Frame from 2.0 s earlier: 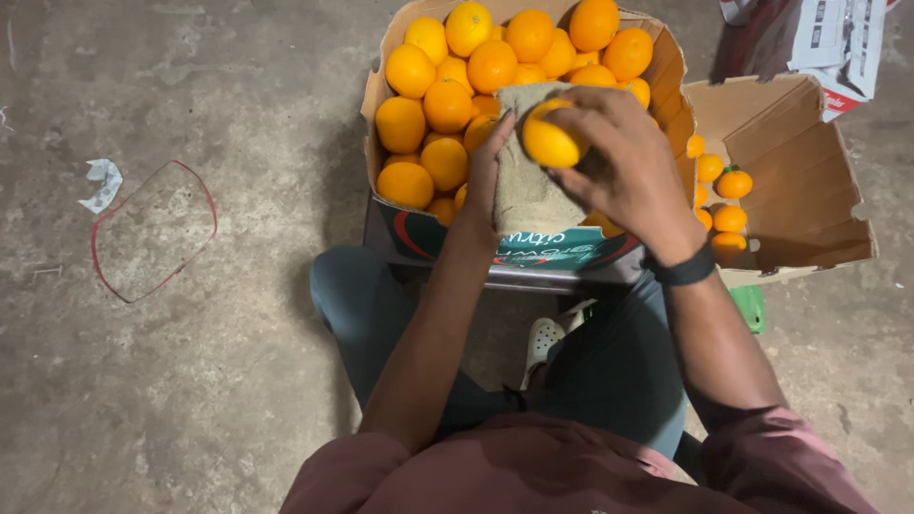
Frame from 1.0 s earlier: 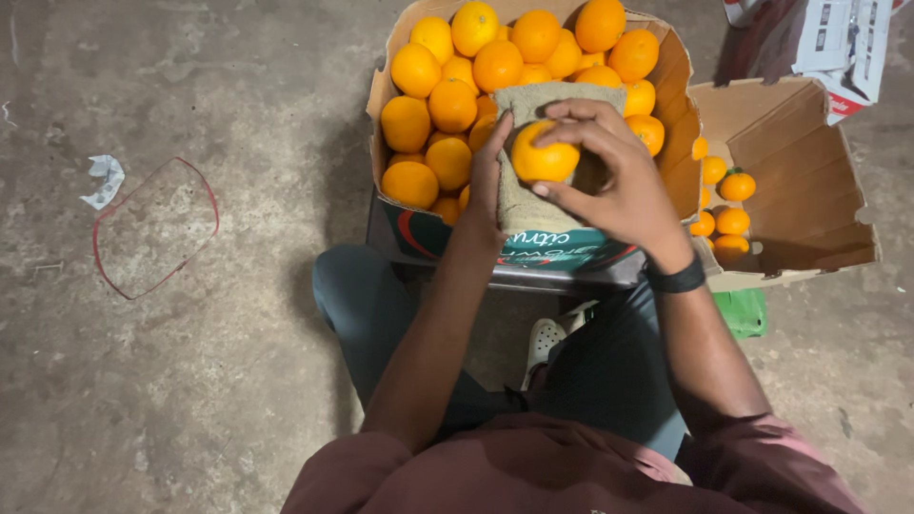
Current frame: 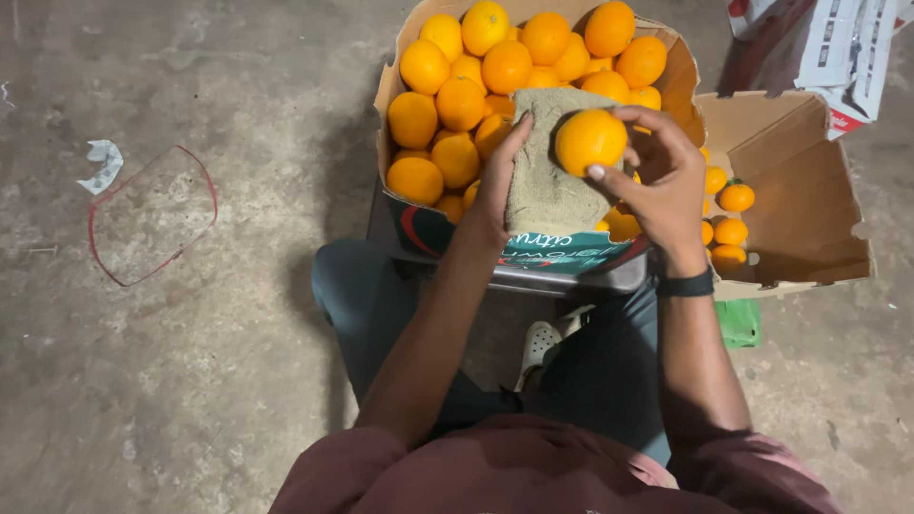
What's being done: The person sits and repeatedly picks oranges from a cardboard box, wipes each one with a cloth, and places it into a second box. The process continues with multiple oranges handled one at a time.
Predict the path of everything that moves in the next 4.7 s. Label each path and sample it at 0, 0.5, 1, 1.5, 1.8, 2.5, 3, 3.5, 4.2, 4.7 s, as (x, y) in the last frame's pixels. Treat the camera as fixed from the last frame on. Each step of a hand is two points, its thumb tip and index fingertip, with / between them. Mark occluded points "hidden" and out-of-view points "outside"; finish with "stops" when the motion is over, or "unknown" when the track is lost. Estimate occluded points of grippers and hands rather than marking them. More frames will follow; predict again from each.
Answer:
grey-green wiping cloth: (550, 168) (547, 171) (556, 127) (565, 129) (545, 168) (559, 127) (552, 117) (545, 112) (552, 115) (542, 180)
yellowish orange: (590, 143) (584, 149) (553, 165) (545, 174) (573, 147) (557, 154) (548, 155) (547, 150) (561, 157) (553, 140)
left hand: (530, 118)/(573, 113) (530, 120)/(574, 117) (510, 114)/(553, 115) (515, 116)/(552, 109) (511, 116)/(553, 109) (506, 116)/(546, 107) (498, 116)/(532, 104) (494, 112)/(526, 99) (510, 108)/(552, 101) (501, 112)/(535, 101)
right hand: (594, 172)/(615, 120) (573, 182)/(592, 116) (552, 202)/(571, 140) (544, 208)/(568, 153) (571, 179)/(595, 123) (574, 152)/(580, 133) (541, 183)/(560, 123) (539, 191)/(564, 123) (556, 189)/(580, 127) (552, 157)/(568, 106)

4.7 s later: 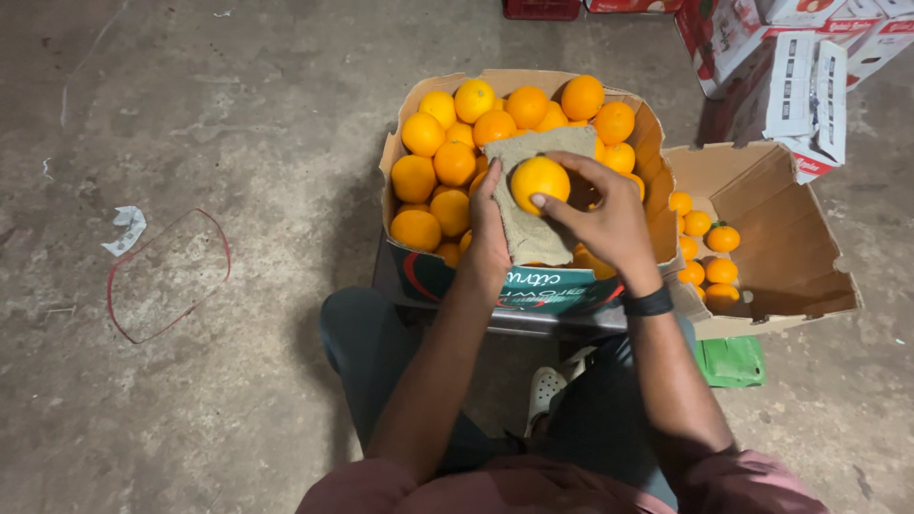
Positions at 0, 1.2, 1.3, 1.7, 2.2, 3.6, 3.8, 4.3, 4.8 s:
grey-green wiping cloth: (536, 221) (528, 214) (534, 224) (526, 217) (542, 169) (538, 227) (525, 204) (533, 225) (523, 207)
yellowish orange: (540, 186) (535, 176) (532, 188) (531, 178) (533, 204) (529, 185) (518, 159) (521, 188) (513, 171)
left hand: (495, 163)/(526, 153) (487, 156)/(523, 147) (491, 158)/(524, 154) (485, 160)/(519, 151) (498, 162)/(534, 159) (496, 158)/(534, 156) (479, 158)/(522, 148) stops
right hand: (540, 200)/(551, 156) (537, 203)/(554, 155) (542, 198)/(549, 167) (530, 213)/(538, 156) (540, 198)/(546, 183) (536, 202)/(534, 154) (521, 168)/(534, 132) (528, 203)/(524, 163) (520, 220)/(527, 153)

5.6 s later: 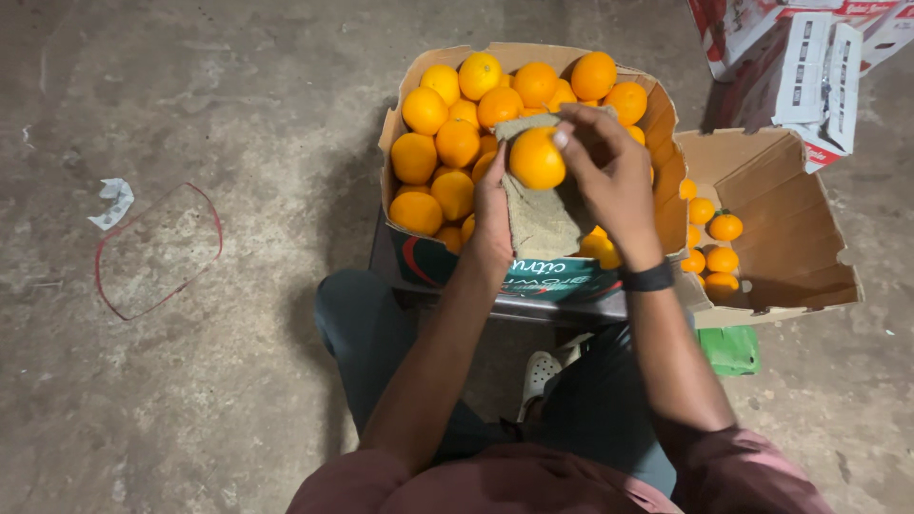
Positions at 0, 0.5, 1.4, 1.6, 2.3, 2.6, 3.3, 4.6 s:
grey-green wiping cloth: (540, 204) (537, 198) (544, 162) (546, 172) (533, 158) (537, 163) (528, 178) (541, 211)
yellowish orange: (538, 157) (549, 152) (559, 187) (660, 194) hidden hidden hidden hidden
orange: (641, 176) (641, 176) (641, 176) (641, 176) (632, 175) (625, 175) (556, 148) (543, 177)
left hand: (502, 145)/(540, 135) (502, 151)/(545, 145) (500, 150)/(532, 142) (489, 147)/(519, 139) (493, 146)/(514, 132) (497, 146)/(522, 134) (496, 148)/(531, 138) (503, 149)/(535, 143)
right hand: (561, 139)/(565, 111) (539, 176)/(562, 126) (541, 216)/(545, 158) (634, 212)/(655, 167) (620, 178)/(625, 137) (619, 186)/(618, 153) (547, 181)/(565, 120) (560, 168)/(556, 156)

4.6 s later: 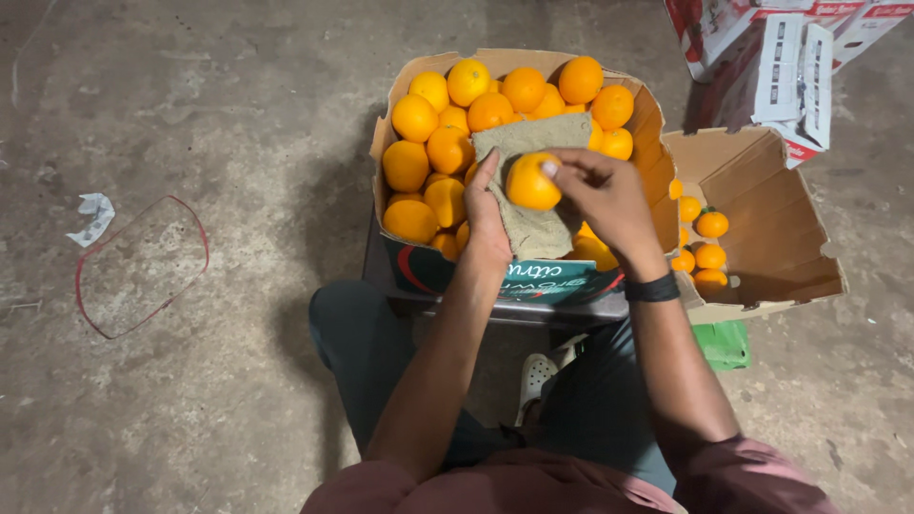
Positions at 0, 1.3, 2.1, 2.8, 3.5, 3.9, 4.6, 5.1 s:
grey-green wiping cloth: (531, 214) (521, 202) (524, 216) (520, 204) (520, 200) (530, 170) (536, 162) (525, 200)
orange: (536, 181) (544, 173) (532, 182) (538, 171) (542, 176) (544, 193) (516, 225) (534, 171)
left hand: (493, 154)/(523, 147) (489, 158)/(520, 146) (483, 158)/(513, 150) (489, 156)/(519, 148) (489, 154)/(522, 145) (496, 158)/(526, 147) (492, 151)/(541, 168) (497, 150)/(529, 140)
right hand: (551, 172)/(546, 160) (527, 204)/(551, 147) (532, 208)/(541, 164) (531, 201)/(547, 145) (530, 203)/(540, 146) (555, 222)/(537, 164) (524, 230)/(522, 194) (520, 207)/(542, 140)

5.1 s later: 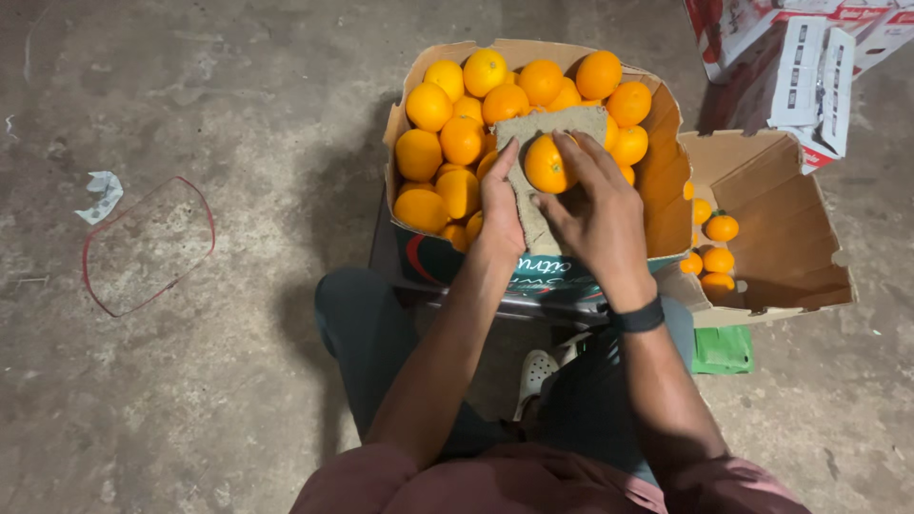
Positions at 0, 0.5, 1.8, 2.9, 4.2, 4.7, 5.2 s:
grey-green wiping cloth: (537, 194) (541, 200) (544, 212) (532, 196) (533, 183) (544, 149) (547, 152)
orange: (551, 163) (560, 177) (557, 177) (569, 167) (569, 161) (561, 182) (556, 190)
left hand: (512, 142)/(545, 133) (511, 143)/(546, 137) (509, 144)/(535, 135) (506, 147)/(533, 135) (503, 144)/(532, 134) stops
right hand: (534, 200)/(560, 131) (575, 176)/(576, 143) (559, 174)/(563, 177) (543, 194)/(570, 138) (571, 162)/(576, 131) (572, 204)/(566, 157) (565, 207)/(569, 162)

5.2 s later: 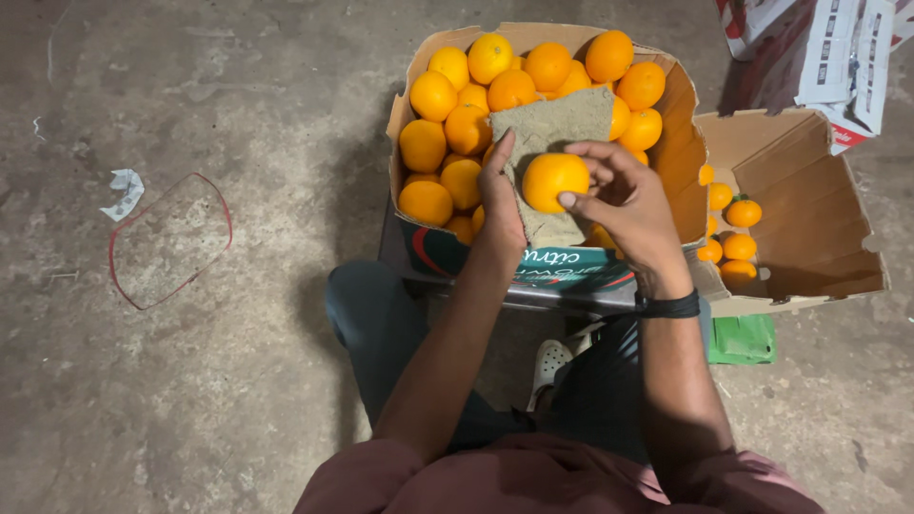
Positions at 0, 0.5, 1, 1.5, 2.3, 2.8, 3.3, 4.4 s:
grey-green wiping cloth: (551, 143) (545, 175) (557, 165) (558, 163) (538, 145) (546, 178) (554, 145) (543, 192)
orange: (556, 183) (584, 149) (717, 165) hidden hidden (755, 272) stops
orange: hidden hidden (630, 199) (630, 199) (622, 195) (587, 155) (557, 180) (557, 151)
left hand: (508, 137)/(529, 125) (514, 136)/(539, 125) (511, 135)/(536, 124) (507, 134)/(534, 124) (492, 132)/(522, 121) (518, 133)/(549, 125) (514, 135)/(543, 127) (509, 136)/(541, 128)
right hand: (567, 200)/(571, 153) (564, 175)/(592, 120) (700, 196)/(737, 143) (770, 146)/(762, 132) (610, 245)/(633, 222) (585, 188)/(599, 129) (577, 182)/(575, 151) (550, 182)/(570, 123)

